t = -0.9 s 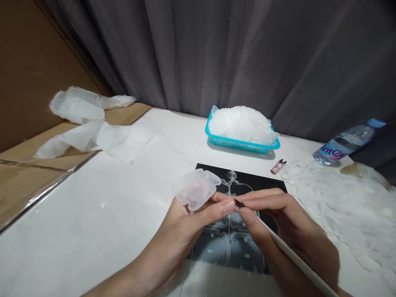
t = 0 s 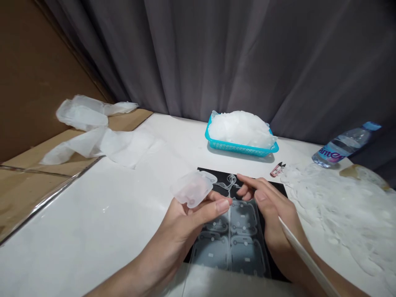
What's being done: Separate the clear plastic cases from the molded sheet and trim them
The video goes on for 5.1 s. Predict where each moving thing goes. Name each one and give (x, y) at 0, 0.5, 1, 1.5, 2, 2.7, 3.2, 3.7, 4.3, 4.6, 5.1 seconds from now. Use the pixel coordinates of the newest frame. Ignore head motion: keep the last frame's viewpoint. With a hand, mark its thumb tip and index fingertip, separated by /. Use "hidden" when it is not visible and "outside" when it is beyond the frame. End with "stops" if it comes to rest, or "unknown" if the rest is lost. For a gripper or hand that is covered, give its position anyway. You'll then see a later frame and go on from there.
clear plastic case: (194, 189) (195, 188) (198, 189) (197, 186) (247, 167) (232, 184) stops
white-handled craft knife: (300, 250) (279, 256) (263, 264) (256, 262) (246, 237) (239, 217) (266, 220) (302, 229) (299, 236) (286, 246) (270, 248)
left hand: (230, 199)/(225, 206) (222, 185)/(221, 200) (227, 190)/(222, 197) (225, 191)/(221, 200) (236, 218)/(232, 208) (233, 202)/(240, 202) (231, 196)/(237, 202) (226, 194)/(228, 196) (224, 195)/(226, 198) (224, 194)/(228, 198) (213, 177)/(215, 182)
right hand: (258, 191)/(237, 179) (253, 202)/(238, 175) (251, 215)/(234, 188) (241, 213)/(232, 200) (254, 164)/(254, 168) (233, 198)/(232, 197) (253, 187)/(241, 188) (251, 191)/(251, 187) (254, 196)/(251, 191) (250, 202)/(239, 189) (241, 196)/(234, 190)

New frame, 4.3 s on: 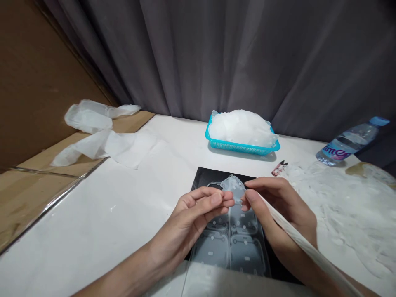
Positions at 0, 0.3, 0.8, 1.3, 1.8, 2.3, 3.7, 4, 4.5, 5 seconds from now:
white-handled craft knife: (295, 236) (281, 245) (267, 247) (272, 241) (292, 227) (291, 229) (284, 232) (287, 232) stops
left hand: (222, 195)/(224, 197) (222, 193)/(225, 197) (210, 177)/(213, 182) (212, 181)/(217, 186) (224, 196)/(217, 200) (227, 198)/(221, 203) (226, 197)/(221, 199) (224, 193)/(219, 195) (224, 195)/(215, 195) (229, 201)/(219, 202)
right hand: (251, 195)/(248, 190) (248, 202)/(235, 188) (239, 196)/(233, 190) (241, 196)/(234, 192) (241, 196)/(243, 187) (240, 195)/(240, 192) (242, 192)/(241, 191) (241, 194)/(243, 194) (238, 197)/(239, 194) (237, 196)/(241, 196)

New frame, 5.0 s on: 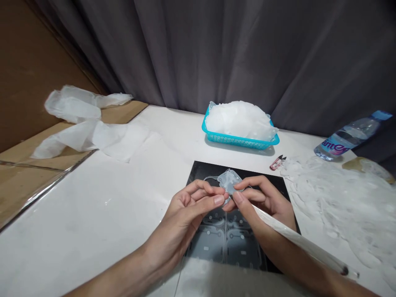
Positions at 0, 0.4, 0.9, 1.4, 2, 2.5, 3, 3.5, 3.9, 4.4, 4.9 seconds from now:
white-handled craft knife: (286, 232) (283, 231) (282, 224) (279, 214) (277, 208) (288, 208) (294, 229) (293, 235) (289, 235) (280, 246) (282, 247)
left hand: (225, 197)/(214, 198) (225, 196)/(213, 197) (224, 195)/(214, 195) (217, 185)/(226, 195) (212, 181)/(215, 188) (217, 182)/(224, 188) (223, 192)/(228, 197) (225, 195)/(230, 198) (225, 196)/(231, 197) stops
right hand: (234, 192)/(238, 192) (233, 192)/(236, 191) (239, 188)/(243, 185) (236, 186)/(236, 197) (234, 185)/(237, 195) (236, 193)/(237, 194) (238, 198)/(234, 199) (238, 198)/(237, 196) (238, 198)/(235, 195) (240, 201)/(232, 200) (241, 203)/(233, 202)

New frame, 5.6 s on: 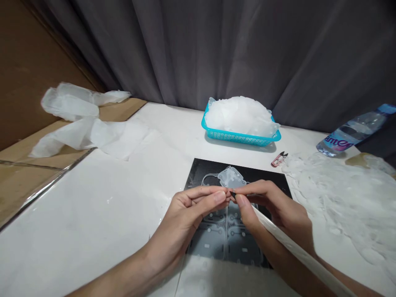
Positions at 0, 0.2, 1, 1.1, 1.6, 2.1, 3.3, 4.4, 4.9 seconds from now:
white-handled craft knife: (286, 242) (283, 243) (282, 244) (285, 242) (293, 233) (294, 231) (282, 243) (286, 244) (294, 224)
left hand: (226, 191)/(231, 193) (226, 191)/(231, 193) (226, 195)/(228, 194) (227, 194)/(229, 194) (226, 196)/(229, 197) (226, 191)/(217, 204) (220, 188)/(226, 199) stops
right hand: (242, 200)/(234, 197) (241, 200)/(235, 196) (239, 204)/(234, 202) (239, 201)/(234, 199) (239, 202)/(236, 203) (240, 198)/(240, 198) (239, 208)/(236, 203) (240, 203)/(233, 204) (234, 208)/(235, 211)

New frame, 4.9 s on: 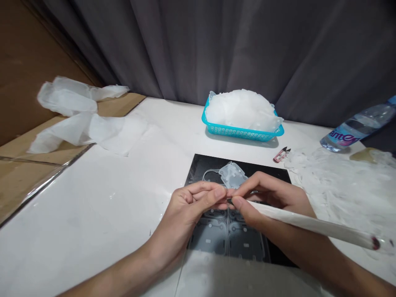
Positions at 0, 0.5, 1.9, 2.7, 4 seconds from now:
white-handled craft knife: (298, 220) (303, 224) (299, 235) (304, 217) (304, 222)
right hand: (235, 204)/(236, 207) (240, 195)/(240, 199) (240, 202)/(236, 205) (238, 201)/(241, 205) (237, 199)/(239, 206)

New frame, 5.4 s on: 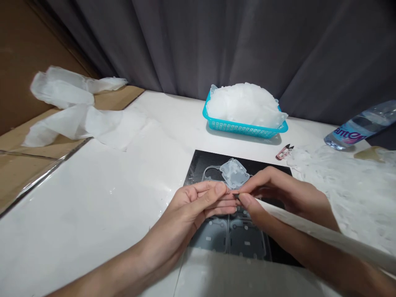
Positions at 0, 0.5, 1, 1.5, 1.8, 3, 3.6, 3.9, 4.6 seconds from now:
white-handled craft knife: (312, 229) (305, 232) (298, 231) (302, 229) (303, 229) (306, 214) (306, 215) (305, 218) (308, 212)
left hand: (228, 182)/(235, 195) (226, 183)/(235, 193) (232, 188)/(236, 201) (234, 190)/(237, 205) (235, 191)/(240, 206) (243, 207)/(244, 218) (243, 207)/(246, 217) (242, 207)/(245, 216) (245, 214)/(246, 220)
right hand: (240, 195)/(239, 198) (247, 213)/(237, 210) (250, 217)/(237, 215) (246, 220)/(239, 216) (245, 218)/(239, 216) (246, 222)/(247, 223) stops

